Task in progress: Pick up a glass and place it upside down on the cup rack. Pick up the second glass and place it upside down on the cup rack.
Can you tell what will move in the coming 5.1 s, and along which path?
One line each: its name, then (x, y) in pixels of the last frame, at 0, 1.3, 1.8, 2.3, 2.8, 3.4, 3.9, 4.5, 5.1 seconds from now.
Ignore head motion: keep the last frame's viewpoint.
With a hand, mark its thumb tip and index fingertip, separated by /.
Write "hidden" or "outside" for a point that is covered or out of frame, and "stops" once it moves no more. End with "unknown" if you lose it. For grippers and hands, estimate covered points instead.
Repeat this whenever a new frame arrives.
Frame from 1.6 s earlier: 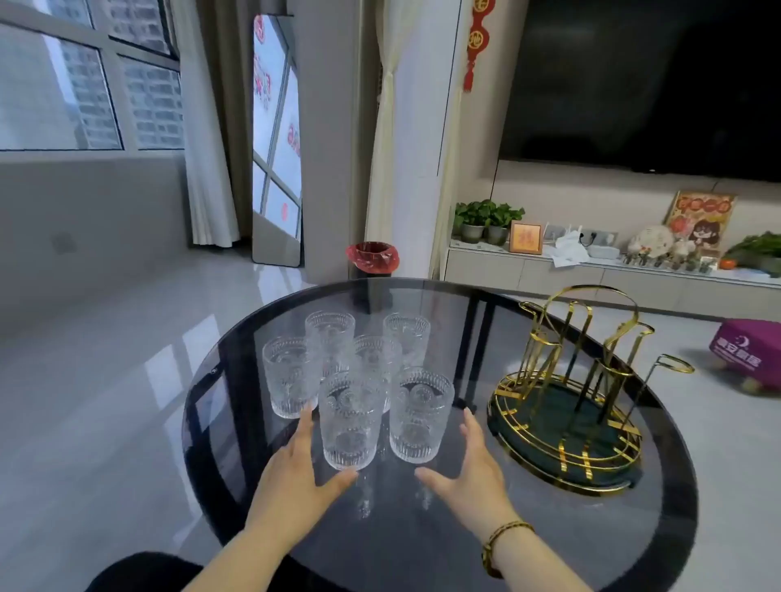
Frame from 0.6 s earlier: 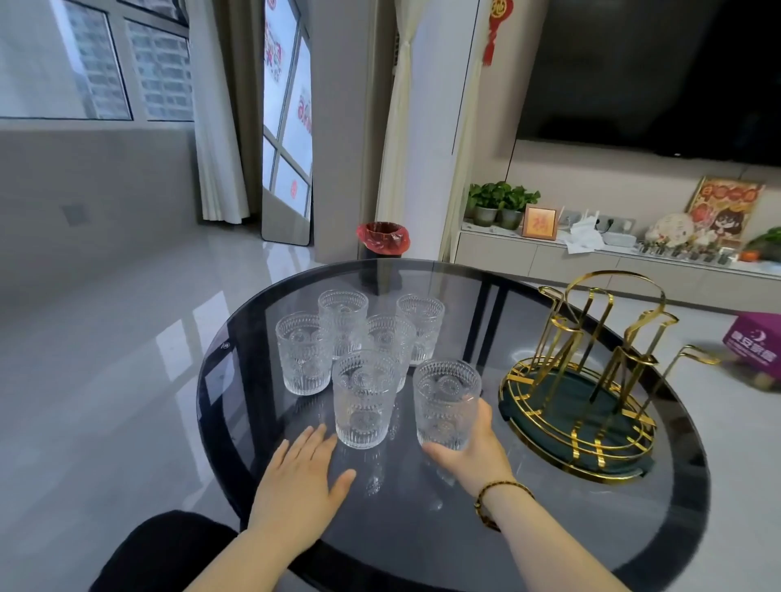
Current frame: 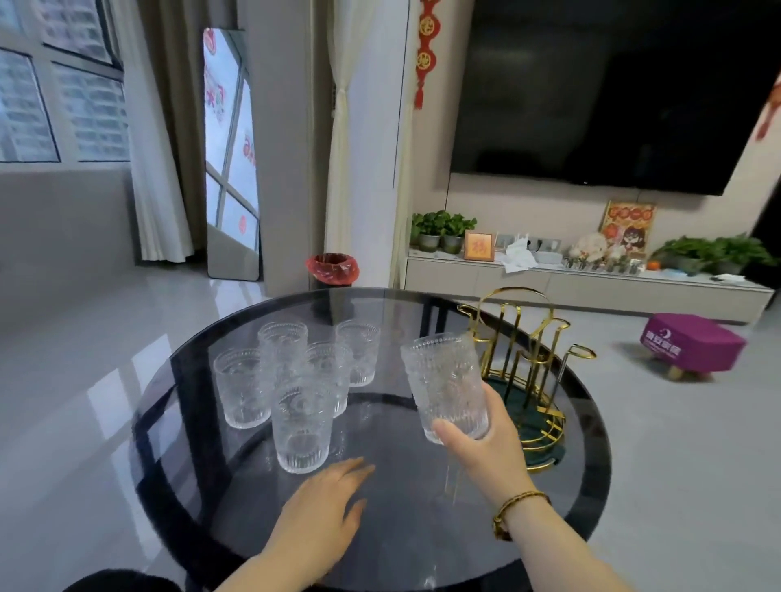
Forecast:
clear ribbed glass: (445, 387) (503, 255) (457, 287) (449, 311) (448, 320) (452, 326) stops
left hand: (370, 489)/(381, 448) (452, 371)/(475, 337) (421, 358)/(458, 314) (418, 358)/(458, 315) (412, 357)/(457, 316) (416, 355)/(461, 313) (365, 411)/(384, 394) (285, 467)/(279, 429) (281, 466)/(280, 442)
right hand: (428, 424)/(454, 386) (501, 257)/(514, 221) (457, 284)/(453, 254) (450, 309)/(435, 280) (451, 314)/(432, 286) (465, 302)/(454, 280) (470, 256)/(476, 261) (295, 467)/(332, 403) (290, 452)/(326, 412)

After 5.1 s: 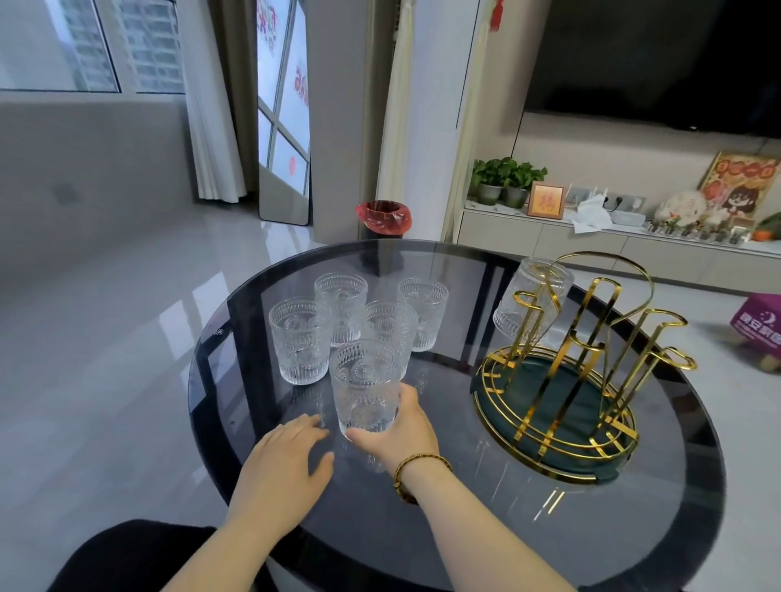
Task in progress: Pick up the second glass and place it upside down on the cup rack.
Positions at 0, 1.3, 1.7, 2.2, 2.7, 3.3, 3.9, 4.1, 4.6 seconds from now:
clear ribbed glass: (365, 389) (730, 214) (723, 220) (637, 265) (597, 305) stops
left hand: (333, 439)/(332, 411) (495, 411)/(511, 366) (513, 404)/(500, 359) (521, 411)/(502, 361) (519, 411)/(501, 359) (521, 412)/(502, 362) (515, 414)/(498, 358) (486, 409)/(475, 363) (361, 425)/(347, 380)
right hand: (343, 425)/(382, 383) (738, 234)/outside (718, 216)/(775, 147) (626, 254)/(663, 202) (589, 300)/(605, 256) (582, 300)/(598, 259) (654, 277)/(670, 244) (677, 254)/(675, 226) (422, 384)/(441, 343)

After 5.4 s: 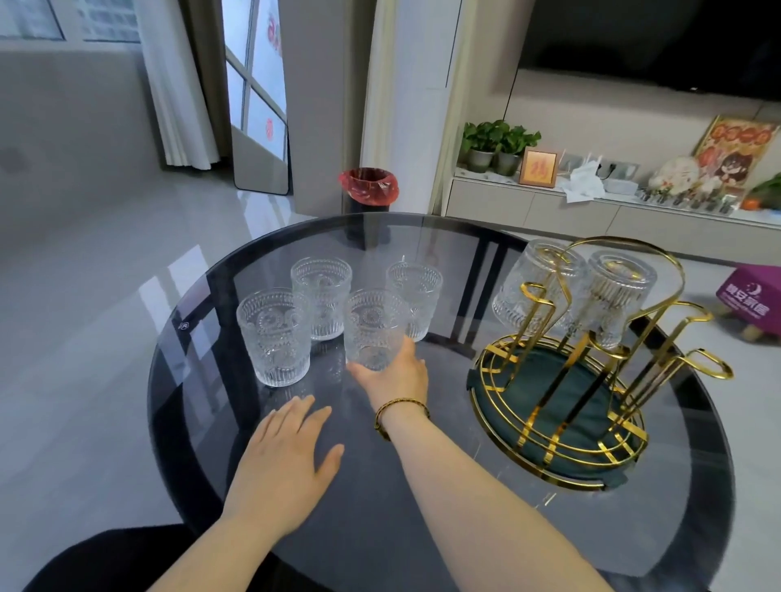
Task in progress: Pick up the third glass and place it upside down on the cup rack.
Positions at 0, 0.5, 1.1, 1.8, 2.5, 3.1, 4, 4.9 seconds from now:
clear ribbed glass: (375, 331) (376, 353) (453, 387) outside (721, 308) (670, 343) (673, 345) (680, 340)
left hand: (342, 432)/(329, 387) (341, 431)/(328, 389) (356, 453)/(347, 412) (513, 442)/(508, 384) (522, 461)/(524, 391) (524, 463)/(524, 395) (523, 459)/(523, 396) (370, 428)/(359, 383)
right hand: (345, 359)/(396, 331) (356, 385)/(393, 346) (459, 414)/(494, 338) outside (695, 297)/(709, 240) (660, 328)/(670, 278) (651, 324)/(674, 270) (402, 348)/(441, 299)

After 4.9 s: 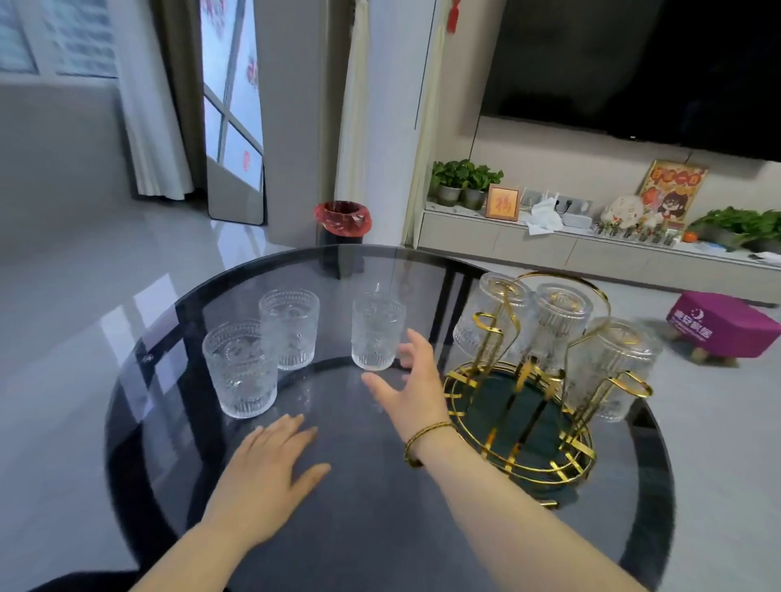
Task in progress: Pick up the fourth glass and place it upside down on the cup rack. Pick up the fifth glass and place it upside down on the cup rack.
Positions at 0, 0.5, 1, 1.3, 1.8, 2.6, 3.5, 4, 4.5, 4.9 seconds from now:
clear ribbed glass: (377, 332) (373, 325) (355, 334) (355, 332) (489, 272) (469, 341) (464, 354) stops
left hand: (329, 453)/(320, 410) (325, 449)/(317, 405) (323, 447)/(315, 405) (324, 450)/(314, 408) (356, 453)/(346, 411) (365, 452)/(358, 412) (364, 453)/(356, 412) (331, 457)/(334, 439) (263, 469)/(261, 448) (265, 503)/(260, 466)
right hand: (359, 374)/(396, 328) (345, 348)/(395, 328) (347, 355)/(384, 330) (353, 347)/(392, 297) (488, 264)/(509, 201) (457, 329)/(467, 275) (453, 337)/(461, 290) (441, 312)/(446, 268) (292, 379)/(331, 332) (268, 354)/(312, 314)

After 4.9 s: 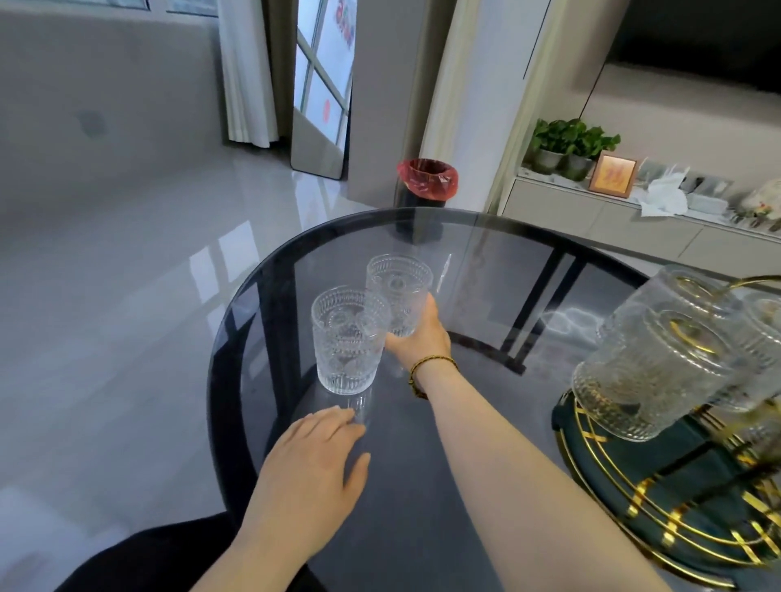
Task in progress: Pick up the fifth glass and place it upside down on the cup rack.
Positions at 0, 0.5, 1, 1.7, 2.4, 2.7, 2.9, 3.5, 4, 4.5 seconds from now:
clear ribbed glass: (398, 294) (412, 306) (633, 418) outside outside (759, 448) (748, 449) (723, 451) (731, 457) (717, 450)
left hand: (364, 498)/(362, 457) (357, 486)/(357, 446) (363, 449)/(362, 432) (578, 498)/(600, 435) (574, 498)/(602, 440) (573, 498)/(605, 444) (577, 501)/(609, 452) (578, 502)/(609, 448) (572, 507)/(586, 448) (337, 500)/(352, 466)
right hand: (369, 327)/(416, 286) (384, 335)/(427, 301) (579, 468)/(669, 396) outside outside (752, 452)/(778, 357) (743, 452)/(764, 356) (728, 450)/(740, 357) (766, 430)/outside (499, 387)/(492, 393)

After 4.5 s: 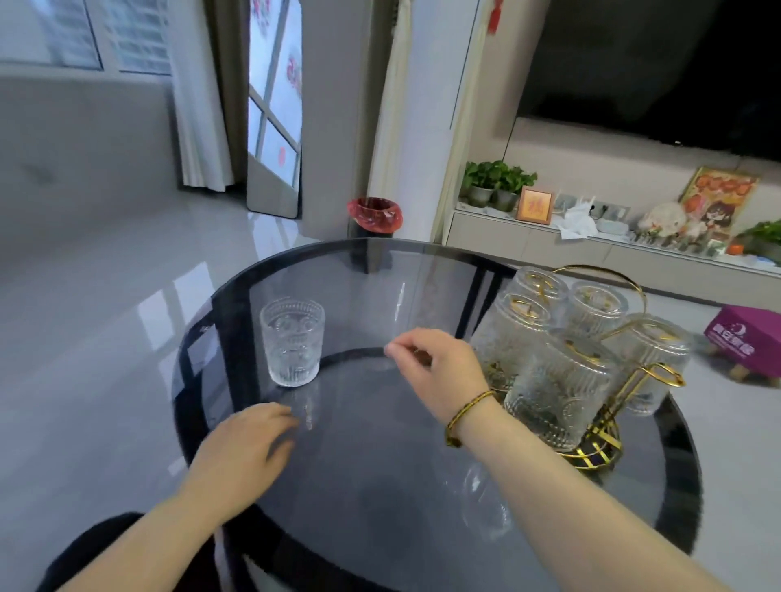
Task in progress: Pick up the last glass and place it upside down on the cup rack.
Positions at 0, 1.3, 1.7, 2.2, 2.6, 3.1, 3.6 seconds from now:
clear ribbed glass: (293, 342) (326, 359) (496, 373) outside (757, 362) (667, 376) (635, 397)
left hand: (279, 466)/(291, 438) (243, 425)/(244, 399) (341, 429)/(346, 379) (482, 456)/(493, 405) (481, 454)/(498, 407) (484, 449)/(492, 396) (482, 449)/(491, 396)
right hand: (384, 350)/(382, 356) (311, 403)/(337, 353) (485, 431)/(530, 364) outside (747, 349)/outside (644, 363)/(663, 308) (612, 385)/(627, 331)

